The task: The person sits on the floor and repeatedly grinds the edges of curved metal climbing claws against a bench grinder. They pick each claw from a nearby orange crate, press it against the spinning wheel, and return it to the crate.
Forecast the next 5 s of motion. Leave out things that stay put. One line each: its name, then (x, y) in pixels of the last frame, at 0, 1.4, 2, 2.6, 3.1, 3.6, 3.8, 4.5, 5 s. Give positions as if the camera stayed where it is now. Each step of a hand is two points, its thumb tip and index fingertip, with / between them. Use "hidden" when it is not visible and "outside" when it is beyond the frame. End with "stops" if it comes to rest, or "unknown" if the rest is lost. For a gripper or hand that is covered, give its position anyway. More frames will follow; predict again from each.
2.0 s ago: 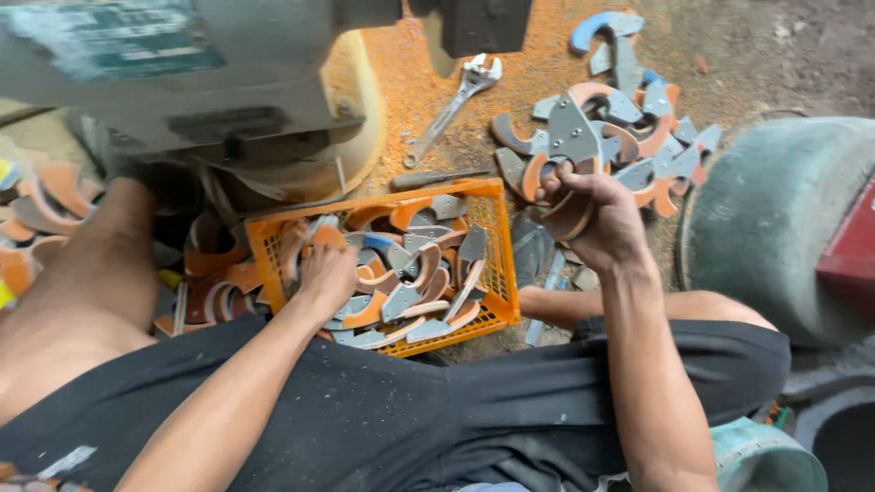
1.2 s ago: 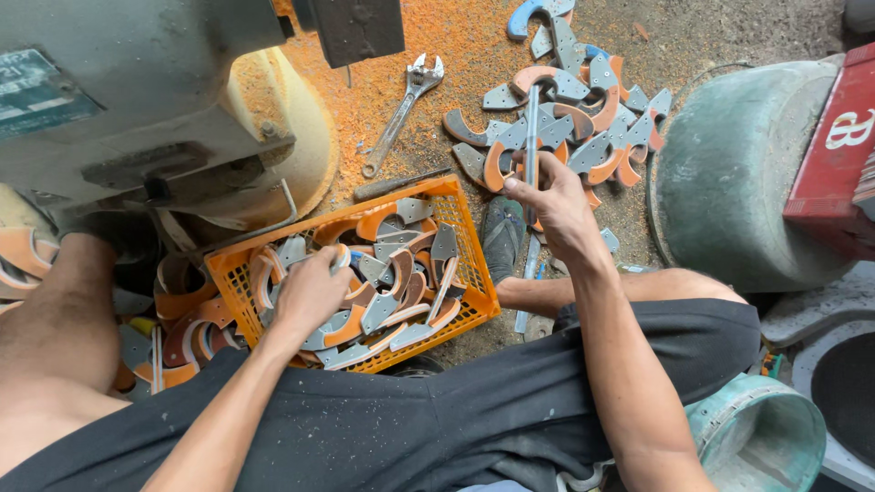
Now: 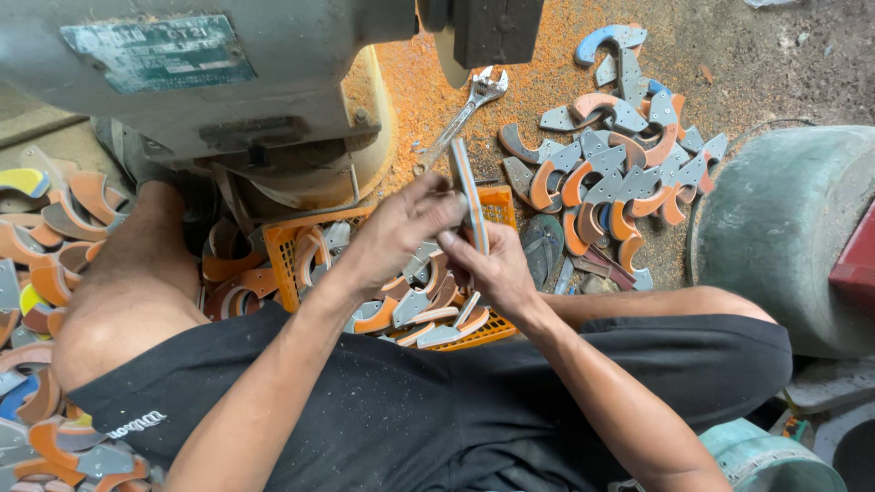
curved claw with gray metal plate and orange striped handle: (470, 205) (471, 179) (471, 179) (471, 172) (472, 167) (470, 160) (470, 156) (469, 146) (470, 137)
left hand: (457, 201)/(466, 201) (453, 201)/(472, 239) (454, 200)/(475, 234) (454, 191)/(475, 233) (456, 187)/(477, 224) (450, 176)/(473, 217) (452, 175)/(472, 214) (448, 163)/(470, 210) (448, 157)/(470, 201)
right hand: (444, 241)/(450, 260) (448, 212)/(453, 240) (449, 211)/(457, 240) (448, 206)/(455, 235) (448, 201)/(453, 231) (446, 193)/(447, 223) (445, 190)/(447, 219) (444, 180)/(449, 210) (444, 172)/(446, 202)

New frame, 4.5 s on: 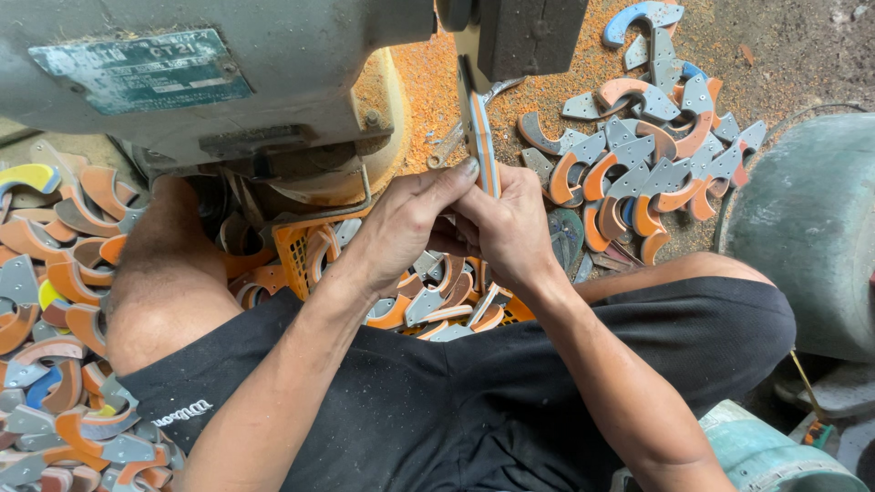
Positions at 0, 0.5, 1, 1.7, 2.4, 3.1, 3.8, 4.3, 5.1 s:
curved claw with gray metal plate and orange striped handle: (481, 141) (482, 132) (484, 127) (487, 123) (475, 181) (483, 191) (481, 188) (480, 181) (480, 174)
left hand: (458, 162)/(481, 210) (459, 155)/(482, 201) (460, 144)/(484, 196) (463, 131)/(480, 199) (450, 155)/(452, 143) (467, 203)/(479, 181) (466, 191)/(479, 183) (466, 188)/(479, 182) (469, 181)/(482, 182)
right hand: (453, 178)/(459, 210) (454, 170)/(455, 202) (456, 162)/(457, 195) (455, 149)/(459, 185) (459, 203)/(458, 216) (496, 164)/(463, 205) (496, 156)/(470, 212) (494, 151)/(474, 219) (490, 143)/(475, 215)

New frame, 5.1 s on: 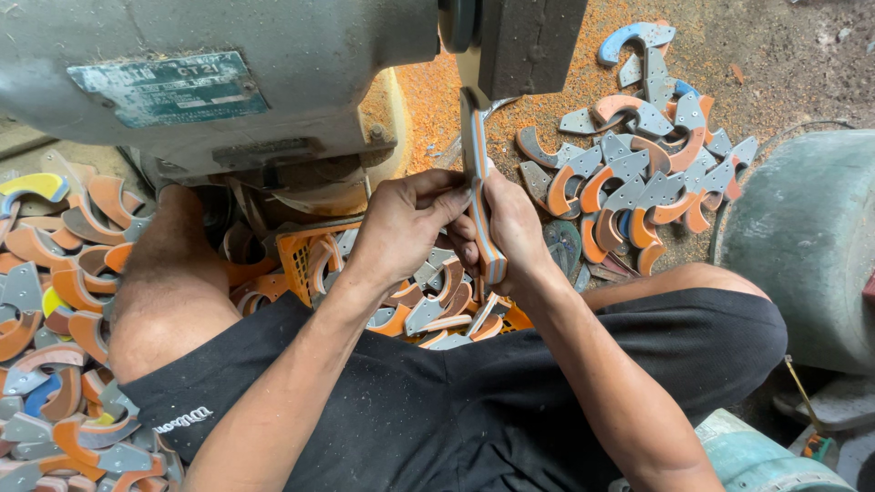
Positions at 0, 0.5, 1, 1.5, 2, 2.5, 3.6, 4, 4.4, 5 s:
curved claw with gray metal plate and orange striped handle: (479, 183) (477, 176) (478, 171) (478, 164) (478, 160) (480, 155) (480, 147) (473, 181) (481, 205) (482, 198)
left hand: (468, 189)/(481, 191) (466, 186)/(477, 191) (468, 181)/(479, 187) (467, 178)/(479, 180) (466, 174)/(473, 180) (467, 168)/(473, 171) (466, 155)/(471, 163) (464, 192)/(471, 183) (469, 215)/(480, 202) (467, 208)/(480, 198)
right hand: (488, 153)/(474, 222) (489, 150)/(467, 204) (488, 150)/(469, 194) (485, 143)/(468, 184) (485, 140)/(464, 181) (485, 131)/(463, 169) (485, 119)/(463, 162) (483, 161)/(448, 201) (495, 182)/(463, 215) (496, 175)/(464, 216)

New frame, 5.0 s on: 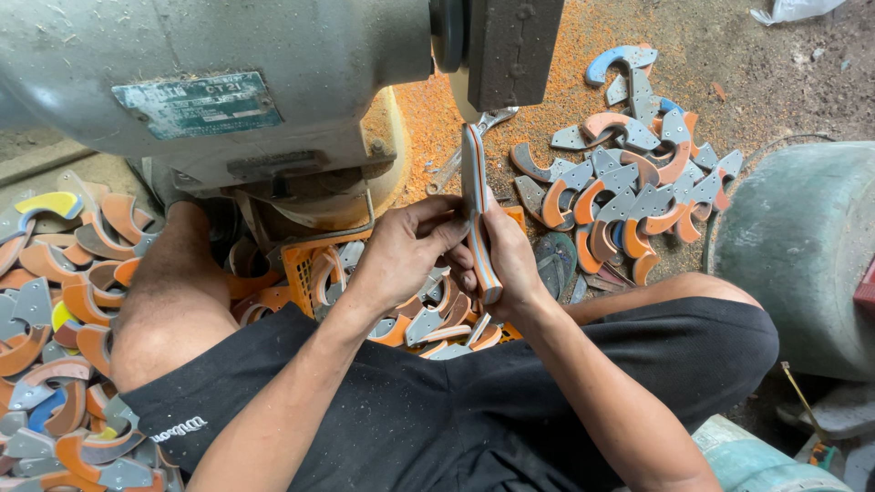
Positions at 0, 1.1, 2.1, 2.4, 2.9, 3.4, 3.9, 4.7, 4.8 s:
curved claw with gray metal plate and orange striped handle: (479, 212) (474, 180) (473, 167) (473, 167) (473, 163) (474, 160) stops
left hand: (464, 221)/(476, 212) (463, 190)/(470, 185) (460, 178)/(468, 187) (461, 174)/(468, 183) (460, 170)/(468, 176) (459, 168)/(468, 170) (459, 165)/(470, 170) (459, 158)/(470, 166) (460, 157)/(471, 165)
right hand: (491, 190)/(462, 229) (484, 161)/(464, 204) (480, 148)/(459, 193) (481, 143)/(458, 186) (481, 138)/(457, 178) (481, 136)/(459, 177) (481, 135)/(462, 177) (482, 133)/(462, 168) (481, 132)/(461, 169)

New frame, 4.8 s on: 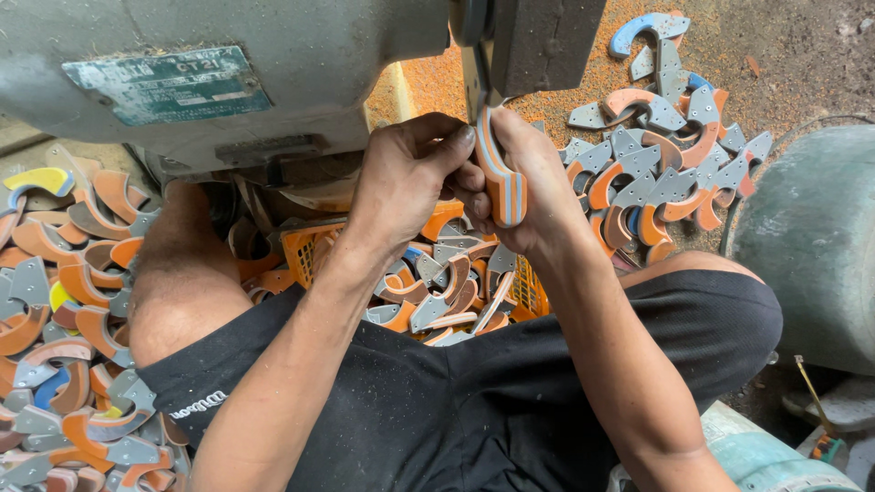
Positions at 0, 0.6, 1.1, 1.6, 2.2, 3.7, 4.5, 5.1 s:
curved claw with gray metal plate and orange striped handle: (488, 130) (490, 129) (491, 121) (476, 185) (484, 180) (481, 115) (377, 268) (253, 288)
left hand: (469, 133)/(480, 142) (471, 124)/(482, 138) (467, 121)/(477, 141) (489, 199)/(460, 147) (489, 228)/(477, 230) (478, 145)/(465, 180) (402, 247)/(393, 229) (273, 282)/(261, 273)
right hand: (493, 104)/(469, 146) (493, 95)/(475, 150) (493, 98)/(478, 142) (447, 225)/(453, 221) (463, 220)/(459, 235) (455, 154)/(456, 183) (427, 302)/(426, 257) (460, 300)/(450, 286)

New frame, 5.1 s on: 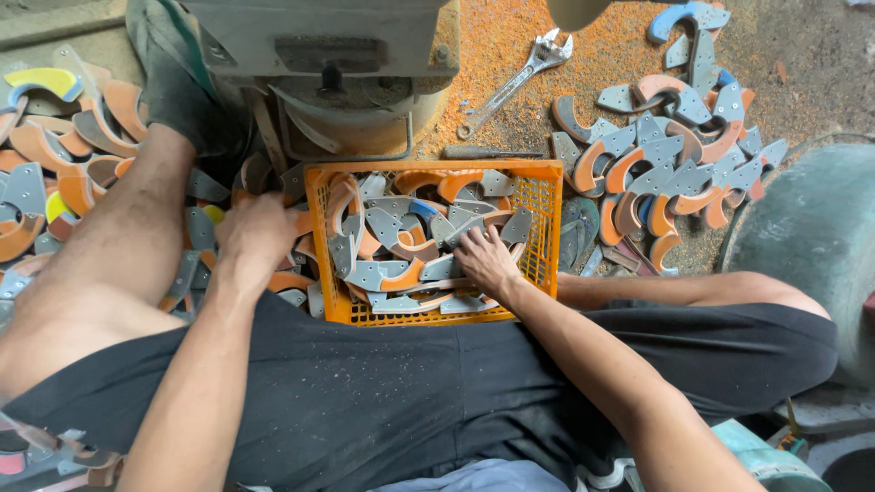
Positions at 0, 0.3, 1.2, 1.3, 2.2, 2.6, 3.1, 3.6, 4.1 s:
curved claw with gray metal plate and brownish-orange handle: (450, 267) (460, 239) (539, 138) (540, 138) (549, 132) (550, 131) (551, 127) (553, 120) (554, 113)
left hand: (296, 210)/(282, 202) (393, 207)/(383, 204) (525, 150)/(531, 195) (530, 148)/(531, 194) (533, 149)/(537, 193) (533, 148)/(537, 192) (534, 145)/(537, 188) (537, 135)/(544, 178) (541, 125)/(544, 174)
right hand: (466, 265)/(458, 251) (456, 272)/(468, 256) (507, 170)/(515, 203) (509, 169)/(519, 202) (515, 168)/(517, 199) (517, 165)/(519, 199) (516, 163)/(520, 195) (519, 156)/(523, 190) (522, 148)/(527, 186)

